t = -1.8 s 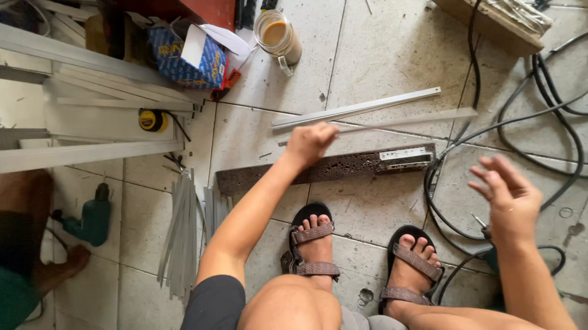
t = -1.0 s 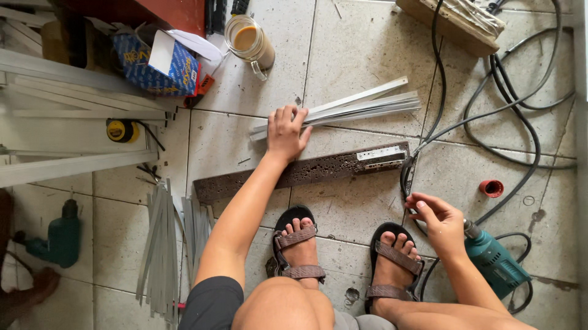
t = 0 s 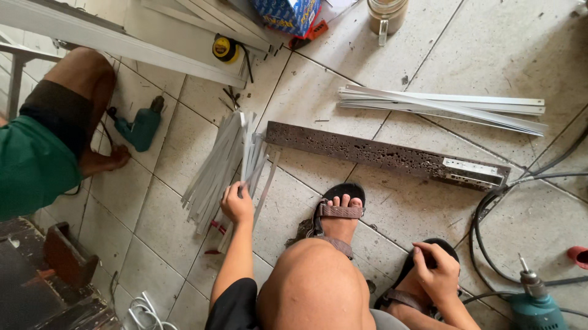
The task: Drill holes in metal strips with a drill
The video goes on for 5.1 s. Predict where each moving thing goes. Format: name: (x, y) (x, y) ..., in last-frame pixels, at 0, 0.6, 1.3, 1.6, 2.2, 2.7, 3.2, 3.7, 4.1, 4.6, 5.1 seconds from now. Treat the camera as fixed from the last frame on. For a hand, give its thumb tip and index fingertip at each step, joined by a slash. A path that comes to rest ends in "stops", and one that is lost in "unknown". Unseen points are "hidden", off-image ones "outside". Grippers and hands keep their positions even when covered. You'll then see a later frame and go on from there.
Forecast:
bundle of thin metal strips: (245, 172) (246, 171) (248, 172) (332, 144) (445, 215) (461, 202) (463, 210) (460, 212) (467, 220) (462, 225) (463, 224)
left hand: (243, 186)/(242, 183) (239, 185)/(237, 181) (243, 175)/(245, 177) (339, 148)/(343, 146) (444, 202)/(438, 225) (469, 205)/(437, 212) (461, 205)/(452, 227) (465, 206)/(477, 213) (475, 218)/(464, 228) (477, 226)/(453, 231) (479, 228)/(455, 229)
right hand: (418, 249)/(414, 246) (421, 248)/(417, 245) (422, 248)/(418, 244) (434, 238)/(431, 231) (507, 189)/(545, 154) (554, 206)/outside (501, 207)/(529, 185) (501, 216)/(506, 213) (484, 219)/(488, 216) (477, 227)/(481, 228) (474, 227)/(480, 228)

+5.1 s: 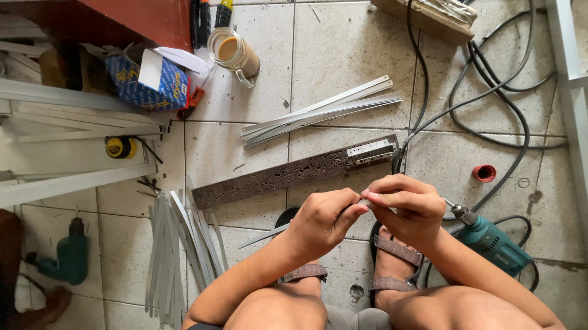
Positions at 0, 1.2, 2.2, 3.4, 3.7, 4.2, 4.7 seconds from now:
bundle of thin metal strips: (356, 205) (332, 186) (303, 181) (308, 173) (310, 173) stops
left hand: (364, 204)/(355, 212) (361, 198)/(360, 184) (325, 176)/(324, 171) (331, 168)/(331, 165) (334, 167)/(332, 163) (347, 163)/(347, 158) (348, 162)/(345, 164)
right hand: (369, 202)/(369, 202) (384, 168)/(389, 162) (385, 154)/(389, 151) (391, 144)/(388, 147) (387, 142)/(387, 146) (386, 141)/(388, 147) (436, 162)/(431, 149)

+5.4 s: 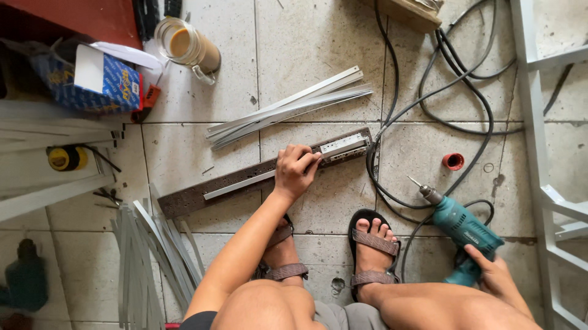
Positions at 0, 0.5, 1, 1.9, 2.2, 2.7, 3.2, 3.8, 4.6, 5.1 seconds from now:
teal corded electric drill: (466, 229) (488, 208) (434, 185) (431, 179) (430, 172) (402, 176) (397, 174) stops
right hand: (468, 246)/(468, 242) (500, 241)/(544, 197) (469, 216)/(467, 170) (468, 210)/(462, 163) (471, 206)/(455, 150) (453, 210)/(417, 161) (452, 199)/(417, 158) (462, 197)/(412, 161) (464, 203)/(410, 165) (459, 195)/(409, 163)

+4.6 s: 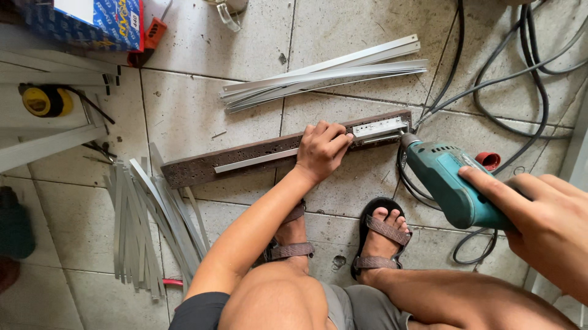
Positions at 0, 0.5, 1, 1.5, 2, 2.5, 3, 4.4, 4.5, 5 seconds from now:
bundle of thin metal strips: (310, 150) (310, 150) (309, 149) (309, 150) (306, 150) (306, 150) (306, 148) (244, 143) (241, 152) (339, 204)
teal corded electric drill: (454, 185) (455, 183) (457, 186) (454, 181) (454, 182) (454, 197) (538, 234) (503, 249) stops
left hand: (350, 137)/(346, 140) (350, 138)/(347, 139) (349, 137)/(348, 140) (349, 137)/(347, 139) (350, 138)/(344, 141) (349, 139)/(347, 141) (348, 138)/(347, 134) (199, 131)/(201, 131) (186, 138)/(188, 143) (389, 225)/(399, 166)
right hand: (514, 218)/(467, 171) (513, 210)/(468, 169) (516, 219)/(473, 172) (514, 214)/(472, 165) (504, 218)/(474, 165) (512, 225)/(478, 182) (544, 265)/(577, 219) (367, 188)/(345, 176) (372, 181)/(358, 176) (407, 196)/(399, 199)

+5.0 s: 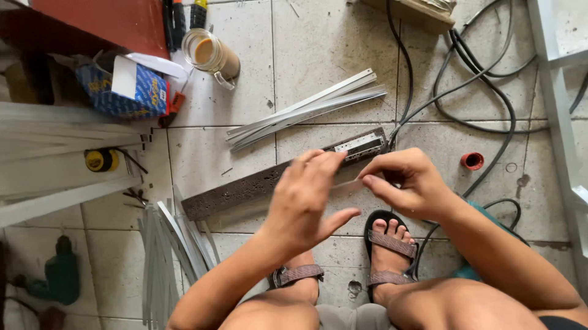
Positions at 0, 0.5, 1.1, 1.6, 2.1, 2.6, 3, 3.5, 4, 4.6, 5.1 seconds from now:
bundle of thin metal strips: (308, 194) (354, 204) (354, 206) (356, 208) (357, 207) (355, 206) (276, 215) (305, 180) (297, 174) stops
left hand: (357, 210)/(345, 153) (360, 208)/(372, 199) (360, 211)/(366, 213) (363, 213)/(365, 223) (365, 211)/(368, 218) (361, 207)/(367, 208) (354, 194)/(352, 189) (270, 195)/(269, 190) (312, 172)/(311, 168) stops
right hand: (362, 179)/(358, 184) (369, 192)/(373, 181) (368, 200)/(364, 202) (369, 201)/(364, 204) (371, 200)/(365, 204) (370, 201)/(361, 196) (363, 186)/(359, 186) (400, 145)/(400, 145) (379, 141)/(378, 139) (392, 134)/(391, 127) (376, 142)/(373, 141)

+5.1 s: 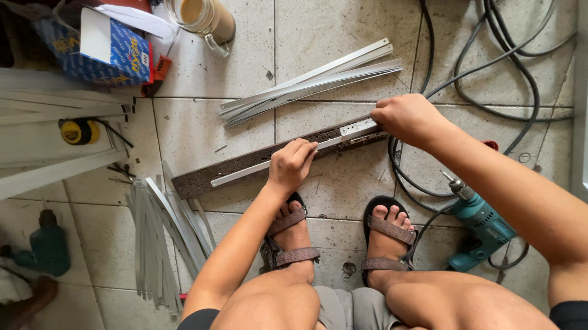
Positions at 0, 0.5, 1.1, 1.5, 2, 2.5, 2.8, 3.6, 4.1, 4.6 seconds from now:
teal corded electric drill: (483, 221) (483, 221) (483, 221) (485, 217) (488, 216) (476, 183) (463, 174) (468, 167) (426, 152) (427, 153)
left hand: (315, 149)/(316, 145) (326, 148)/(320, 141) (339, 139)/(339, 138) (340, 139)/(337, 137) (339, 139)/(336, 139) stops
right hand: (385, 122)/(382, 121) (385, 123)/(385, 121) (417, 125)/(414, 120) (493, 240)/(499, 236) (479, 240)/(476, 226) (504, 218)/(526, 170) (498, 213)/(508, 163) (507, 198)/(502, 147) (465, 167)/(433, 130) (480, 171)/(444, 135)

